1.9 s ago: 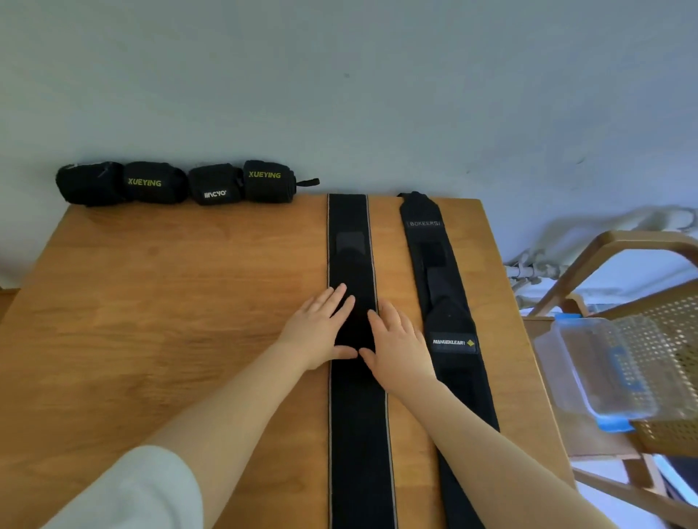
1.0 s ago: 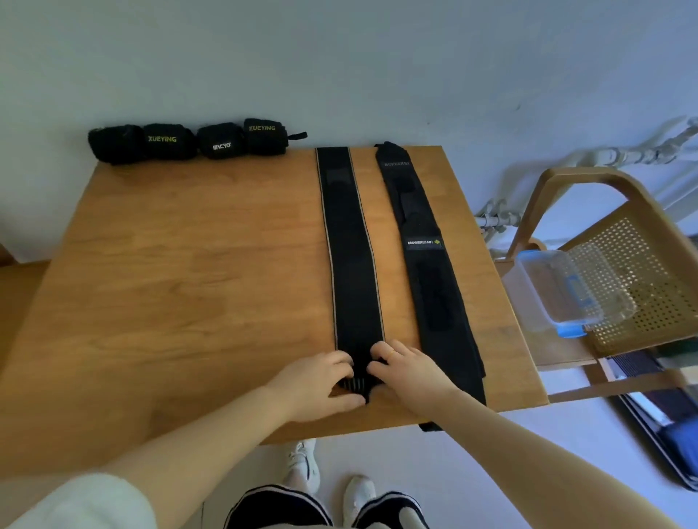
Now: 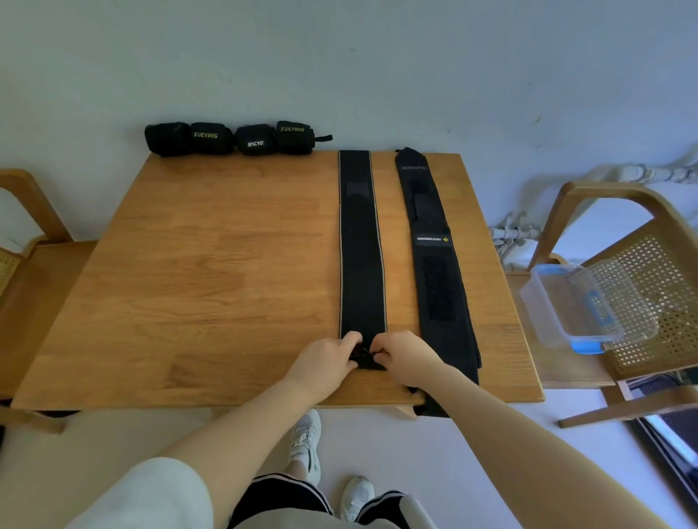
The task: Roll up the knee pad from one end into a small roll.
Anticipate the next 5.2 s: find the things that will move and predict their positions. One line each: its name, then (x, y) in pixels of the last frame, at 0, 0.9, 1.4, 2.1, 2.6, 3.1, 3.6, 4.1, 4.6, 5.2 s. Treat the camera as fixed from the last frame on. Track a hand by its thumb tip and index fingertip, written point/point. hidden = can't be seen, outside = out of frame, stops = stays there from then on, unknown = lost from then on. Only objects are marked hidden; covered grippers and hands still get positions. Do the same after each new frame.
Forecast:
black knee wrap with white edge stripes: (361, 262) (369, 264) (363, 260) (367, 252) (363, 257) (363, 250) (362, 238) (359, 234) (356, 230) (353, 234)
left hand: (359, 353)/(361, 334) (355, 363)/(356, 350) (354, 362)/(350, 354) (350, 317)/(355, 307) (368, 339)/(365, 324) (366, 316)/(366, 306) (365, 296)/(367, 286) (363, 284)/(361, 285) (355, 268)/(351, 271) (358, 282)/(363, 271)
right hand: (374, 351)/(369, 344) (374, 356)/(371, 342) (380, 353)/(373, 343) (377, 336)/(367, 321) (378, 331)/(380, 323) (387, 356)/(377, 331) (375, 296)/(377, 290) (363, 301)/(368, 293) (351, 294)/(356, 274) (353, 293)/(364, 272)

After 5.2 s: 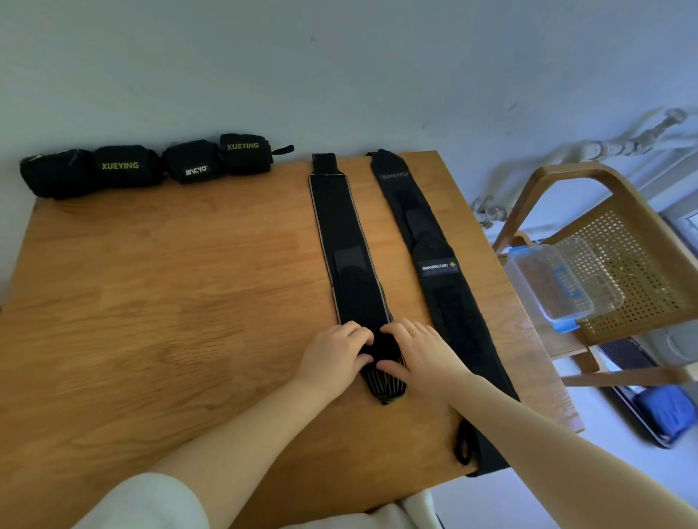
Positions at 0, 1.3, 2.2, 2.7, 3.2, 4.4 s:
black knee wrap with white edge stripes: (356, 284) (367, 281) (362, 281) (367, 264) (350, 252) (359, 299)
left hand: (376, 347)/(377, 328) (369, 333)/(367, 323) (369, 332)/(366, 312) (371, 314)/(363, 288) (350, 286)/(347, 275) (364, 329)/(351, 302)
right hand: (373, 361)/(376, 326) (387, 353)/(372, 320) (381, 342)/(374, 317) (367, 310)/(369, 297) (390, 321)/(371, 294) (375, 335)/(359, 303)

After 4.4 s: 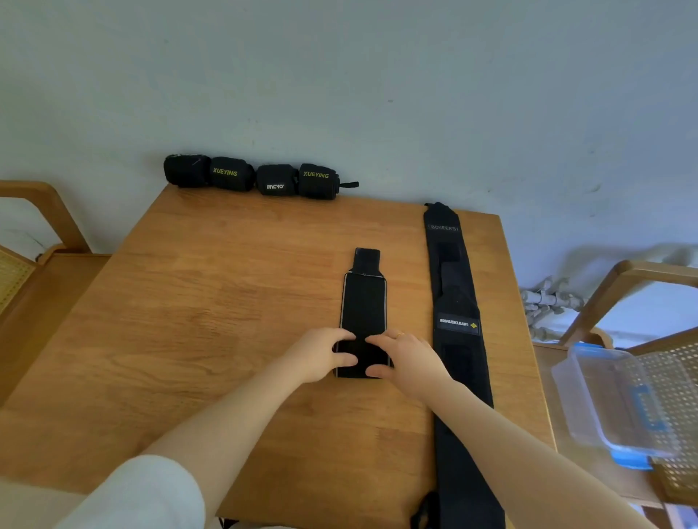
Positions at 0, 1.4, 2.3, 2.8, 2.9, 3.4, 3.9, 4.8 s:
black knee wrap with white edge stripes: (363, 325) (381, 297) (355, 367) (349, 350) (351, 352) (344, 362) (347, 359) (326, 275)
left hand: (357, 353)/(358, 327) (381, 320)/(380, 284) (338, 367)/(368, 347) (342, 357)/(337, 339) (344, 362)/(343, 344) (345, 348)/(349, 340) (344, 341)/(334, 352) (309, 261)/(331, 288)
right hand: (365, 362)/(363, 329) (382, 290)/(380, 302) (359, 388)/(379, 387) (346, 355)/(336, 363) (347, 350)/(336, 358) (351, 354)/(337, 368) (359, 336)/(351, 349) (340, 271)/(355, 265)

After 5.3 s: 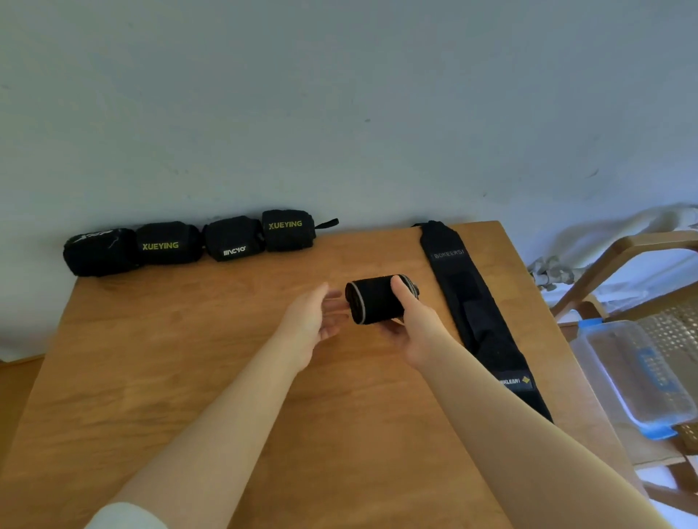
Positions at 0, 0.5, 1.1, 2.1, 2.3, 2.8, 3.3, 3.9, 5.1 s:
black knee wrap with white edge stripes: (380, 299) (348, 230) stops
plain black knee wrap with logo label: (513, 376) (513, 376) (510, 429) (481, 412) (467, 419) (485, 435) (494, 444) (501, 474) (504, 468)
left hand: (328, 288)/(346, 295) (296, 303)/(310, 296) (481, 417)/(493, 389) (517, 397)/(476, 378) (507, 457)/(459, 436) outside outside outside outside
right hand: (386, 283)/(390, 296) (367, 259)/(367, 263) (555, 425)/(556, 402) (506, 426)/(498, 390) (496, 434)/(475, 407) outside outside outside outside

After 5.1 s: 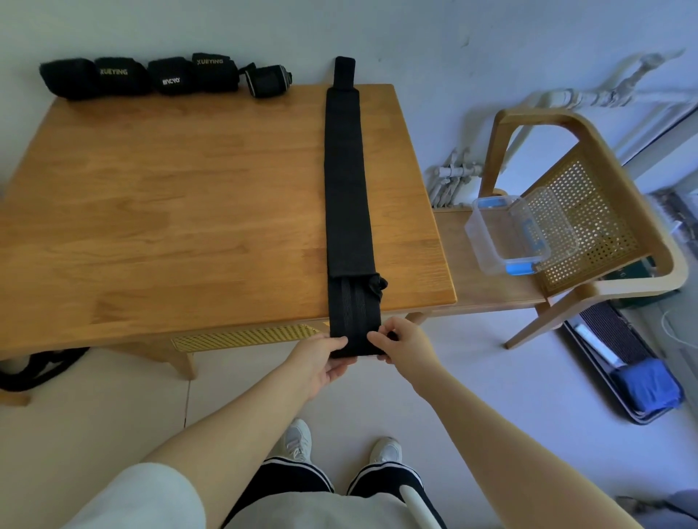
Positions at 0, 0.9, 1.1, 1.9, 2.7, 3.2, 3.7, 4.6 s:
plain black knee wrap with logo label: (348, 218) (344, 210) (345, 207) (353, 196) (356, 200) (356, 198) (356, 199) (354, 182)
left hand: (348, 342)/(348, 337) (350, 322)/(351, 331) (348, 320)/(353, 330) (361, 295)/(367, 274) (359, 308)/(358, 286) (360, 304)/(357, 295) (360, 302)/(353, 293) (359, 252)/(355, 243)
right hand: (369, 335)/(378, 341) (367, 312)/(371, 309) (373, 354)/(371, 326) (363, 294)/(366, 286) (364, 294)/(363, 285) (367, 295)/(362, 284) (399, 341)/(386, 315) (371, 252)/(374, 245)

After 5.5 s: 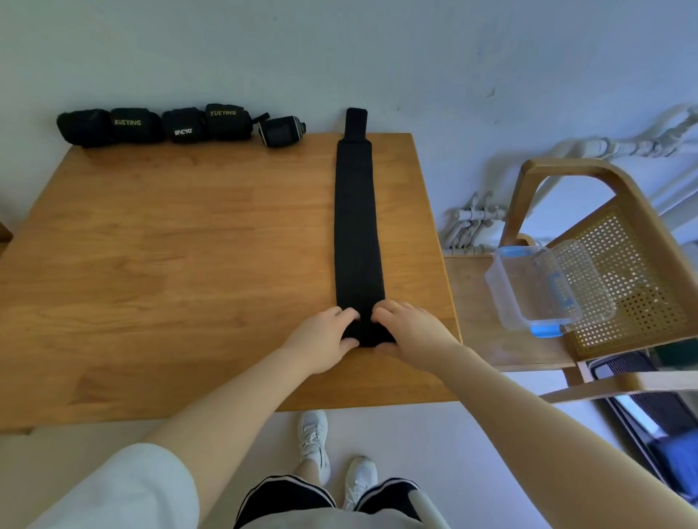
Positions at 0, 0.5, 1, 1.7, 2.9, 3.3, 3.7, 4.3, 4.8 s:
plain black knee wrap with logo label: (357, 240) (354, 227) (351, 215) (353, 196) (373, 253) (372, 255) (402, 297) (392, 263) (323, 287)
left hand: (360, 332)/(362, 307) (361, 310)/(363, 281) (357, 282)/(356, 267) (351, 240)/(349, 229) (320, 232)/(311, 222) (334, 245)/(312, 227) (347, 250)/(326, 221) (334, 245)/(310, 235) (284, 247)/(265, 239)
right hand: (371, 342)/(365, 314) (365, 289)/(374, 276) (361, 290)/(358, 267) (356, 266)/(360, 231) (325, 247)/(339, 261) (383, 235)/(373, 234) (446, 282)/(442, 295) (472, 257)/(470, 257) (310, 271)/(290, 253)

